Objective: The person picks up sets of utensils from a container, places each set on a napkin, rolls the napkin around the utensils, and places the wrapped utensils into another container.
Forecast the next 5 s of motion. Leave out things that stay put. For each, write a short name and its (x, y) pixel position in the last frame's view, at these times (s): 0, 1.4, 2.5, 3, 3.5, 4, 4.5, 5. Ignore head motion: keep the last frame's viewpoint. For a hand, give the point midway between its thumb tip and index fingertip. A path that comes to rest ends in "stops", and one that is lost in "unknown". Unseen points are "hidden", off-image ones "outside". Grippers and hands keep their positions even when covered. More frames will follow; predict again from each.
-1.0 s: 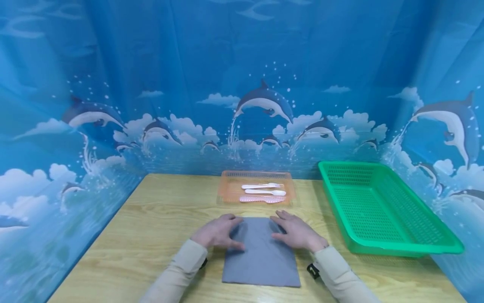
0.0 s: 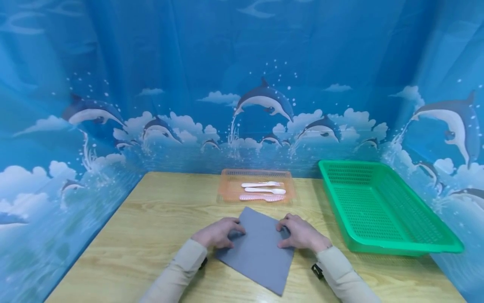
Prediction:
white plastic knife: (262, 198) (262, 198) (262, 198) (260, 197) (260, 196) (261, 195) (261, 195) (267, 188)
left hand: (238, 242) (242, 234) (234, 192) stops
right hand: (277, 240) (281, 236) (263, 196) (267, 197) (267, 196) (267, 197) (265, 196) (278, 184)

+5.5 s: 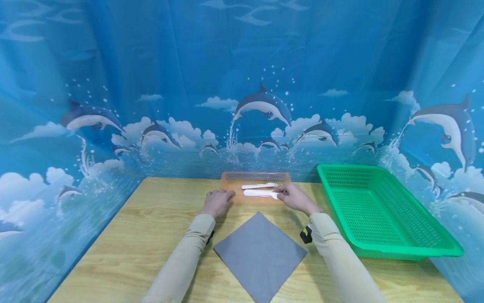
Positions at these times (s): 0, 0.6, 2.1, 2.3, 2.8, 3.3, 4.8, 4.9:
white plastic knife: (265, 193) (265, 202) (260, 232) stops
left hand: (233, 196) (236, 197) (244, 245) (244, 245) unknown
right hand: (275, 193) (274, 195) (261, 217) (261, 217) (262, 214) (261, 214) (256, 225) (256, 225)

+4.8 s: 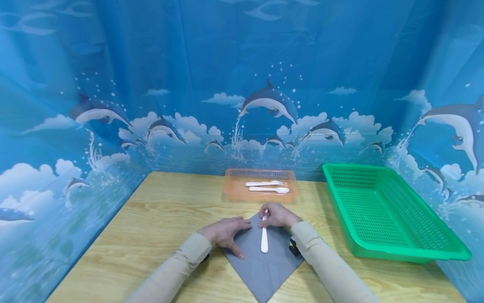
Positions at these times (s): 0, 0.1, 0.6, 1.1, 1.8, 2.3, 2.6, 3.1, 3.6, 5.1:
right hand: (259, 223) (259, 222) (260, 223) (259, 226) (266, 214) (269, 205) (270, 194) stops

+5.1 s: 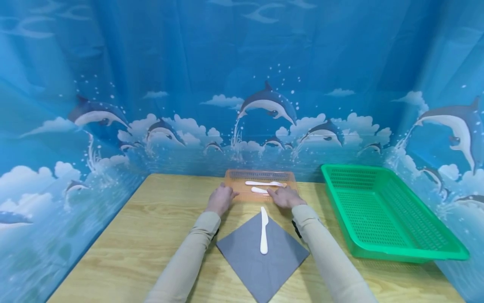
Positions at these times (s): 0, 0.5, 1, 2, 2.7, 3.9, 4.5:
white plastic spoon: (267, 192) (267, 192) (267, 182) (276, 185) (275, 207) (273, 228) (273, 230)
left hand: (235, 196) (235, 197) (235, 196) (234, 190) (239, 200) (248, 243) (248, 242)
right hand: (271, 194) (272, 195) (269, 191) (286, 175) (275, 195) (270, 216) (274, 216)

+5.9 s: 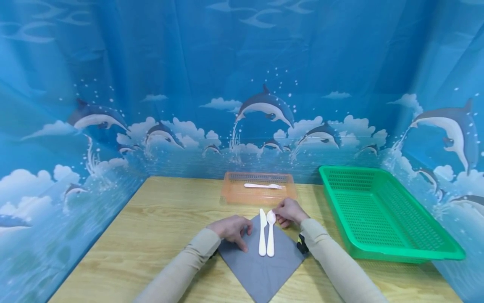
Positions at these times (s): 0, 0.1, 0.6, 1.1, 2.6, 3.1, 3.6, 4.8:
left hand: (247, 244) (247, 244) (248, 227) (236, 201) (234, 196) stops
right hand: (274, 213) (274, 212) (273, 196) (269, 191) (267, 191) (266, 191) (267, 191) (271, 182)

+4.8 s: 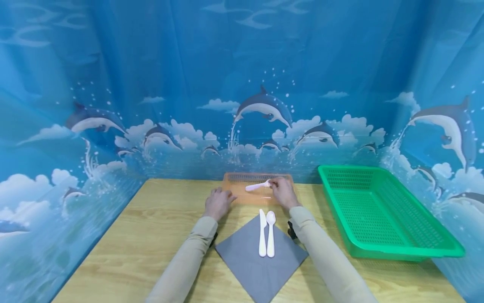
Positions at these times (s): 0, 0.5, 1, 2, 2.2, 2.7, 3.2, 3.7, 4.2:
white plastic fork: (262, 185) (261, 183) (258, 197) (255, 214) (255, 217) (254, 226) (255, 231) stops
left hand: (233, 197) (233, 193) (236, 201) (241, 244) (241, 247) (240, 252) stops
right hand: (270, 182) (274, 175) (262, 182) (253, 195) (252, 198) (250, 208) (252, 213) stops

